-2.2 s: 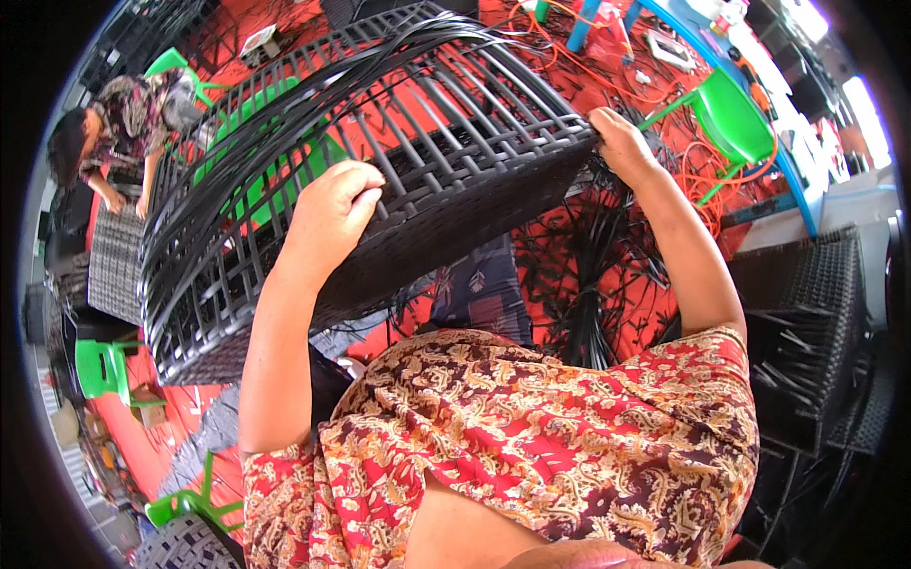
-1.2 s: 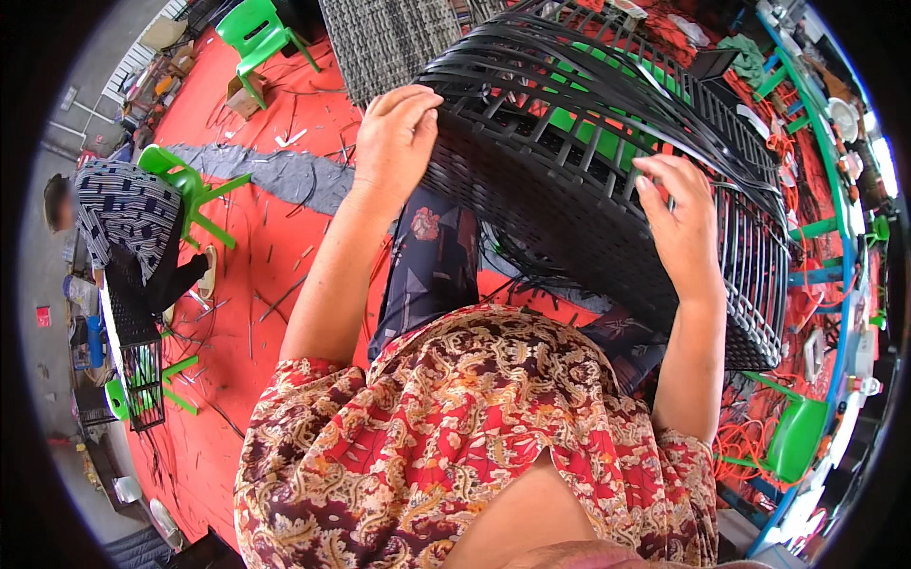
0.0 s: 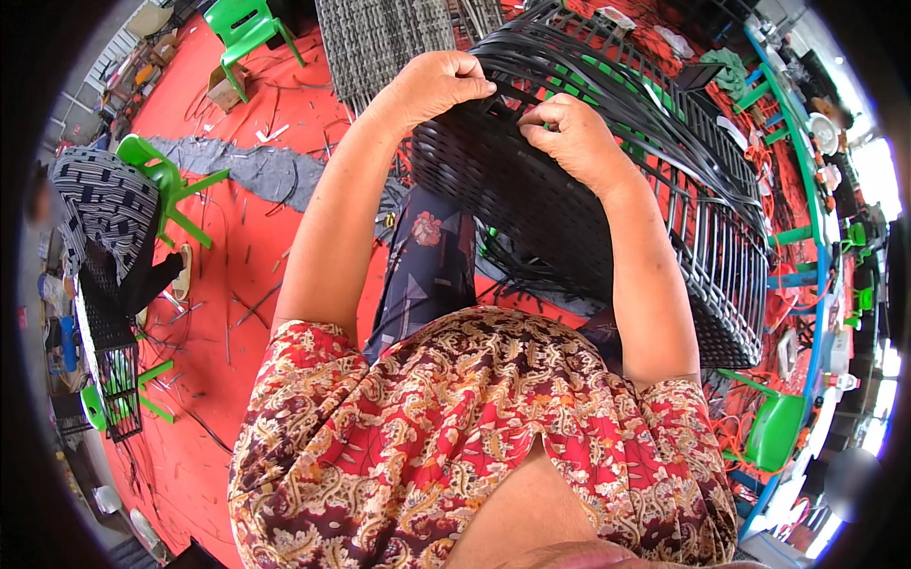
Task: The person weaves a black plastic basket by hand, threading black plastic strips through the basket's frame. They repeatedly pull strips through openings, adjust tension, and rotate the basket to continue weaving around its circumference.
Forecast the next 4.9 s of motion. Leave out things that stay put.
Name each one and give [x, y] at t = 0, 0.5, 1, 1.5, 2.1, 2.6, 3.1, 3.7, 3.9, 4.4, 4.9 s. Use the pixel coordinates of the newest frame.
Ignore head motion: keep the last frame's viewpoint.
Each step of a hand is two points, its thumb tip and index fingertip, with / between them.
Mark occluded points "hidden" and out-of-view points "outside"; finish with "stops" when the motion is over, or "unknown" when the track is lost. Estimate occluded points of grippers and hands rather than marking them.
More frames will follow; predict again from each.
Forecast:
black woven plastic basket: [595, 178] [597, 177] [603, 184] [627, 195] [616, 198] [606, 193] [610, 194] [653, 208] [634, 207] [674, 240] [660, 231]
left hand: [493, 91]/[475, 96] [479, 100]/[488, 91] [489, 90]/[501, 80] [485, 97]/[498, 90] [489, 105]/[489, 101] [484, 103]/[485, 95] [559, 121]/[560, 113] [605, 171]/[606, 161] [592, 165]/[593, 156] [586, 158]/[589, 151] [578, 151]/[581, 144]
right hand: [531, 133]/[530, 127] [538, 123]/[539, 125] [530, 136]/[527, 124] [529, 111]/[525, 115] [664, 177]/[660, 168] [625, 168]/[615, 165] [639, 175]/[619, 173] [754, 286]/[754, 279] [695, 272]/[700, 261] [776, 345]/[779, 342] [758, 340]/[749, 335]

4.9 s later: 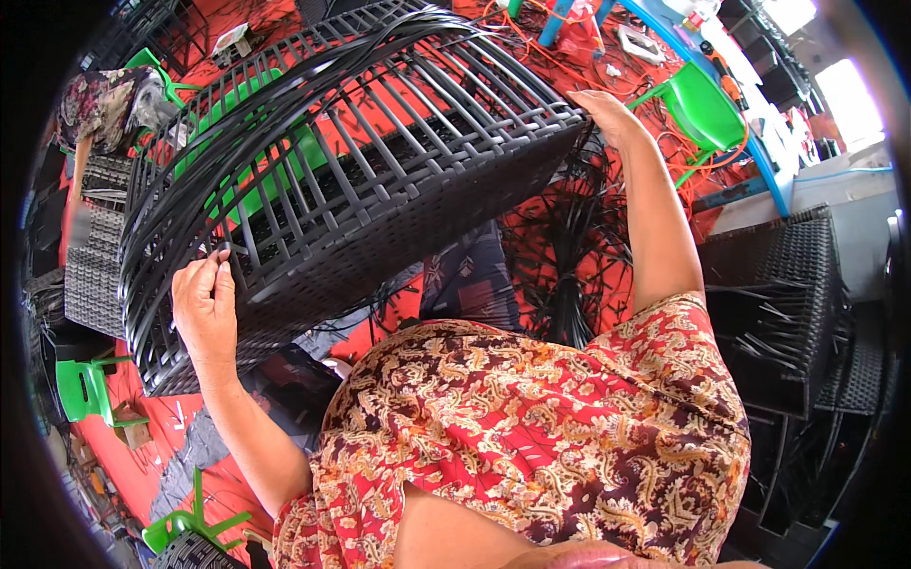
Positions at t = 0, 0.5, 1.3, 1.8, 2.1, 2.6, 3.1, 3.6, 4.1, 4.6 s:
black woven plastic basket: [349, 185] [311, 209] [219, 291] [193, 324] [190, 314] [168, 379] [171, 384] [181, 365] [179, 381] [179, 381]
black plastic weaving strip: hidden hidden hidden hidden hidden hidden [157, 337] [170, 259] [136, 292] [85, 356]
left hand: [223, 267]/[221, 257] [246, 276]/[246, 263] [192, 308]/[182, 304] [186, 308]/[170, 303] [197, 329]/[178, 321] [175, 377]/[166, 371] [159, 355]/[145, 345] [150, 329]/[149, 324] [40, 303]/[45, 293] [60, 344]/[44, 314]
right hand: [567, 91]/[559, 97] [619, 107]/[611, 102] [316, 247]/[301, 217] [250, 291]/[207, 252] [244, 310]/[215, 290] [185, 306]/[170, 300] [171, 318]/[161, 306] [623, 16]/[618, 9] outside [93, 349]/[100, 348]

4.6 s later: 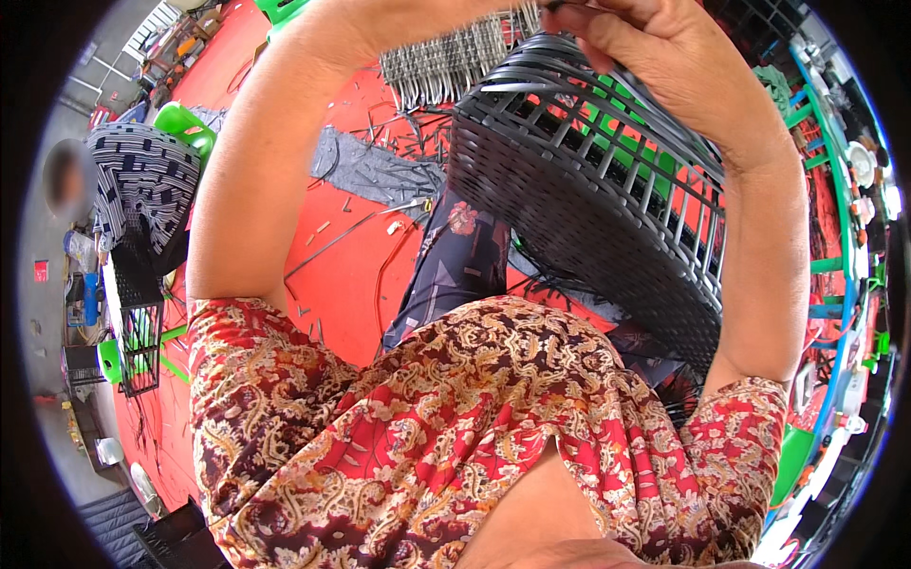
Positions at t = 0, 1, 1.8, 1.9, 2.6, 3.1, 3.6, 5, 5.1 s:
black woven plastic basket: [605, 185] [634, 192] [638, 199] [640, 202] [643, 207] [632, 202] stops
black plastic weaving strip: [549, 7] [523, 88] [542, 75] [551, 84] [578, 112] [597, 126] [608, 131] [637, 169] [639, 168]
left hand: outside [485, 95]/[483, 88] [519, 93]/[517, 86] [530, 85]/[530, 75] [546, 117]/[537, 115] [584, 127]/[583, 116] [583, 125]/[575, 125] [623, 178]/[617, 169] [622, 180]/[618, 170]
right hand: [580, 30]/[573, 38] [572, 122]/[570, 96] [557, 111]/[551, 78] [566, 105]/[562, 78] [593, 143]/[596, 112] [613, 134]/[619, 104] [626, 161]/[632, 126] [647, 187]/[652, 146] [644, 188]/[646, 147]

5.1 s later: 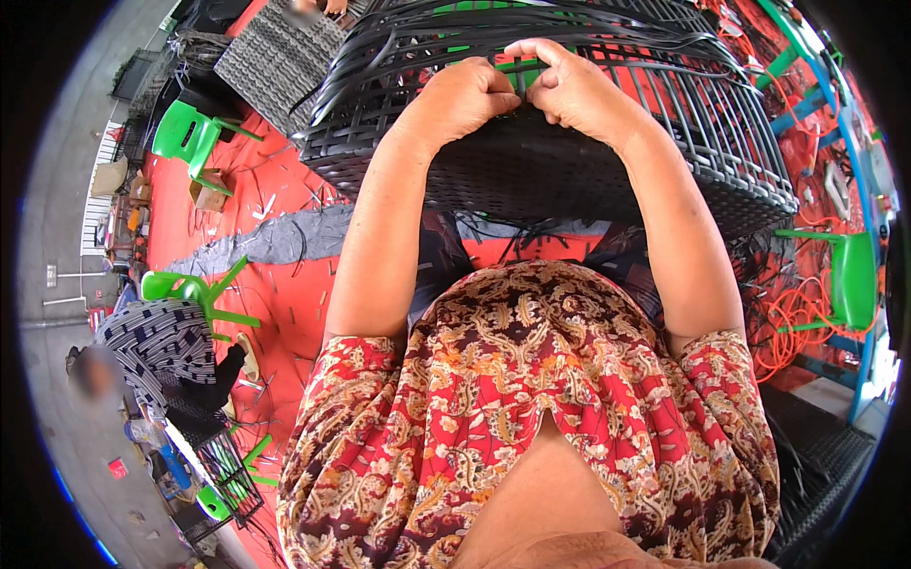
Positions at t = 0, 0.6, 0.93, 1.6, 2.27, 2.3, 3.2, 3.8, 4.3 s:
black plastic weaving strip: [521, 85] [551, 78] [554, 85] [602, 98] [599, 101] [601, 101] [635, 98] [649, 99] [655, 106]
left hand: [513, 106]/[508, 100] [543, 91]/[548, 85] [537, 95]/[529, 91] [587, 103]/[582, 100] [588, 106]/[584, 99] [590, 107]/[587, 99] [610, 100]/[598, 93] [644, 95]/[644, 79] [642, 97]/[632, 96]
right hand: [535, 100]/[513, 63] [568, 70]/[564, 47] [578, 91]/[564, 61] [618, 89]/[609, 57] [613, 103]/[597, 60] [611, 106]/[593, 60] [654, 97]/[652, 73] [667, 101]/[658, 70] [672, 109]/[669, 77]

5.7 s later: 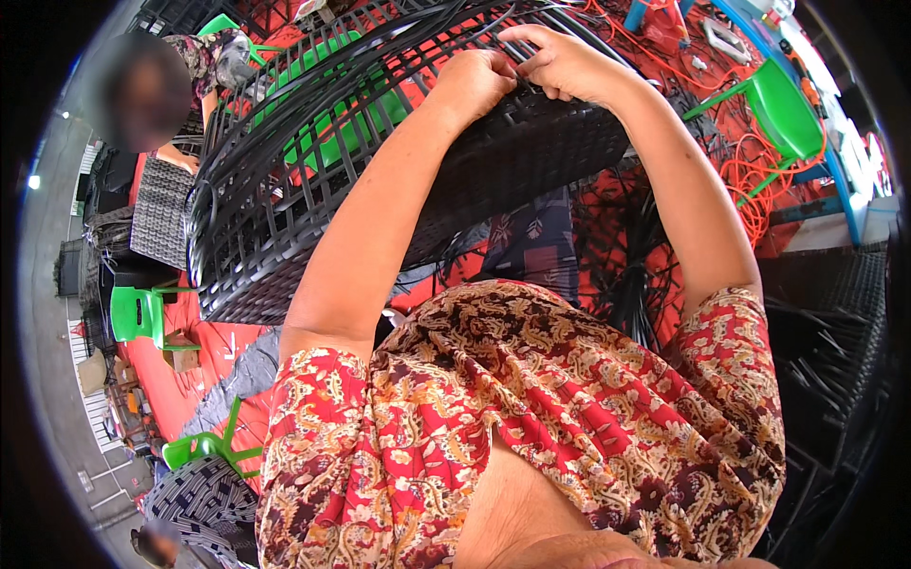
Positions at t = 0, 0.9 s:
black plastic weaving strip: [518, 74] [552, 62]
left hand: [513, 87]/[512, 83] [543, 74]/[541, 79]
right hand: [530, 77]/[506, 45] [561, 54]/[550, 30]

